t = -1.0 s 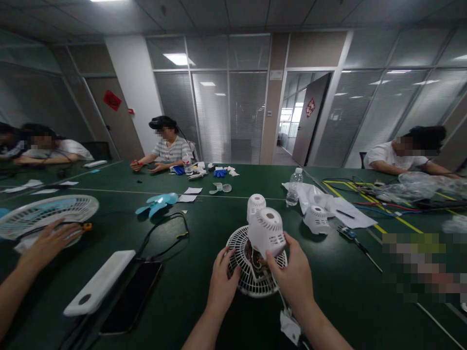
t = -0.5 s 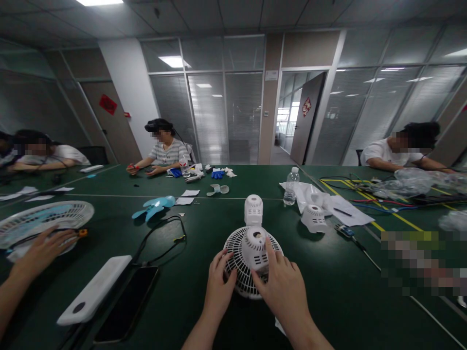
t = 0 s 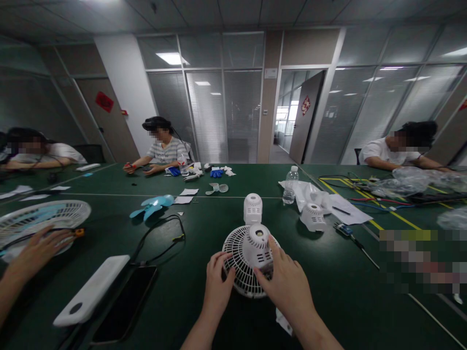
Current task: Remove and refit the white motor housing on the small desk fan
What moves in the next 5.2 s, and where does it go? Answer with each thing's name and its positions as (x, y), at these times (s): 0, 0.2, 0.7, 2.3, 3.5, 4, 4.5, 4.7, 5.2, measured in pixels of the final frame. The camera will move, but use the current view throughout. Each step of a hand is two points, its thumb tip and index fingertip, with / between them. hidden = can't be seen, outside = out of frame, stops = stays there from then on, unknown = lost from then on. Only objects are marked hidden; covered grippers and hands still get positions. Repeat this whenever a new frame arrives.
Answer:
small desk fan with white grille: (250, 262) (250, 262) (251, 262) (357, 271) (356, 272) (330, 268) (257, 258) (255, 258) (254, 256)
white vented motor housing: (258, 246) (260, 244) (260, 248) (377, 257) (313, 209) stops
left hand: (230, 267)/(232, 254) (231, 267)/(232, 255) (230, 267)/(230, 256) (237, 273)/(242, 267) (236, 272)/(241, 267) (237, 273)/(243, 268) (233, 268)/(229, 249) stops
right hand: (262, 264)/(270, 234) (264, 263)/(272, 232) (269, 271)/(277, 240) (376, 266)/(405, 255) (379, 251)/(403, 235) (340, 273)/(351, 256) (278, 239)/(276, 231) (263, 217)/(268, 208) (250, 207)/(257, 200)

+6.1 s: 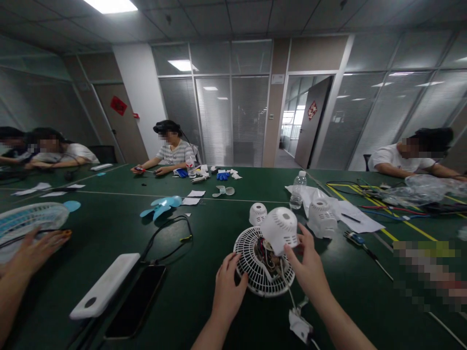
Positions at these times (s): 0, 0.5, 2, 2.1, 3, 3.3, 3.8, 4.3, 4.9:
small desk fan with white grille: (264, 262) (264, 263) (369, 281) (369, 281) (369, 281) (369, 281) (369, 281) (329, 274) (257, 262)
white vented motor housing: (280, 230) (271, 250) hidden hidden (327, 207) stops
left hand: (242, 273)/(242, 253) (242, 275)/(243, 254) (245, 276)/(250, 269) (245, 276)/(250, 268) (244, 273)/(248, 268) (244, 273)/(248, 267) (246, 275)/(250, 270) (246, 276)/(250, 271) (241, 270)/(239, 251)
right hand: (287, 244)/(298, 224) (273, 265)/(276, 237) unknown

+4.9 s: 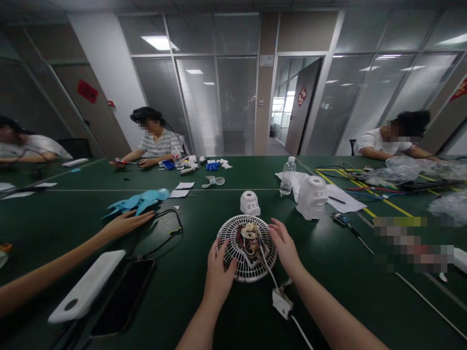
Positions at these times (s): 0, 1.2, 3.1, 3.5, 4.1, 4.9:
small desk fan with white grille: (247, 248) (248, 249) (329, 253) (354, 255) stops
white vented motor housing: (312, 203) (312, 203) (312, 203) (312, 203) (312, 203) (258, 205)
white vented motor housing: (314, 192) (314, 192) (314, 192) (314, 192) (314, 192) (259, 195)
white vented motor housing: (250, 202) (255, 236) (347, 241) (339, 212) (328, 175) (260, 184)
white vented motor housing: (310, 214) (310, 214) (310, 214) (310, 214) (310, 214) (256, 219)
right hand: (270, 229)/(271, 218) (266, 251)/(271, 228) (344, 259)/(363, 241) unknown

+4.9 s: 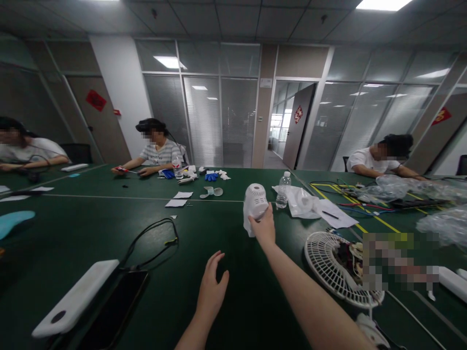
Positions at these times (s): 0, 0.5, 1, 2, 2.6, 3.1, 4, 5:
small desk fan with white grille: (343, 270) (343, 270) (338, 267) (241, 268) (244, 267) stops
white vented motor housing: (253, 218) (238, 218) stops
white vented motor housing: (255, 208) (237, 208) stops
white vented motor housing: (256, 197) (238, 197) (238, 197) (238, 197) (239, 194) (244, 194) (241, 196) (246, 253)
white vented motor housing: (251, 230) (238, 229) stops
left hand: (224, 269)/(224, 253) (223, 269)/(223, 254) (227, 272)/(227, 256) (220, 267)/(218, 249) (227, 278)/(228, 253) (230, 276)/(232, 258) stops
right hand: (253, 216)/(272, 202) (277, 236)/(284, 219) (354, 266)/(355, 255) (255, 243)/(255, 228) (238, 204)/(247, 192) (245, 203)/(253, 193) (243, 205)/(251, 193) (249, 275)/(252, 246)

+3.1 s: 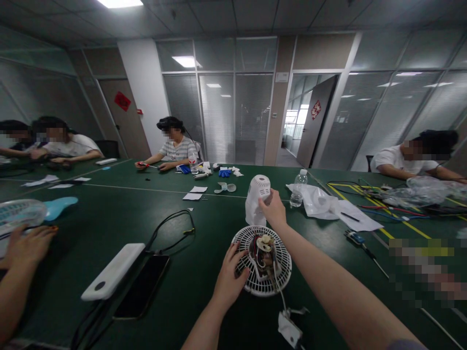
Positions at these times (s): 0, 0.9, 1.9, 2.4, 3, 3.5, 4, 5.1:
small desk fan with white grille: (261, 261) (262, 260) (260, 261) (259, 262) (260, 263) (259, 261) (260, 260) (329, 270)
white vented motor housing: (260, 190) (257, 192) (263, 247) (266, 247) (263, 249) (266, 250) (267, 251) (348, 260)
right hand: (261, 199)/(269, 189) (259, 200)/(266, 189) (265, 268)/(269, 240) (278, 265)/(271, 238) (279, 275)/(271, 241) (274, 273)/(273, 241) (287, 270)/(289, 249) (344, 277)/(368, 257)

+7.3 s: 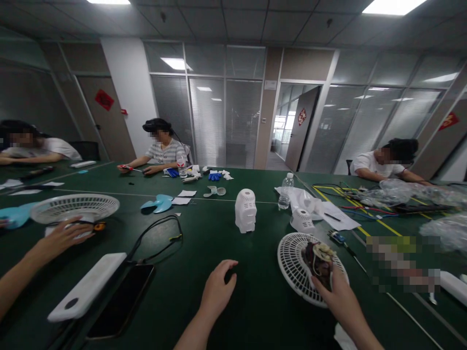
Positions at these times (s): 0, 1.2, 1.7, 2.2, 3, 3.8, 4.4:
small desk fan with white grille: hidden (251, 264) (249, 268) (251, 268) (258, 270) (351, 282) (356, 281)
white vented motor housing: (246, 202) (254, 192) (256, 251) (256, 256) (269, 255) (370, 271) (310, 208)
left hand: (234, 273)/(238, 261) (242, 281)/(238, 250) (243, 279)/(237, 253) (234, 269)/(232, 252) (224, 264)/(225, 252) stops

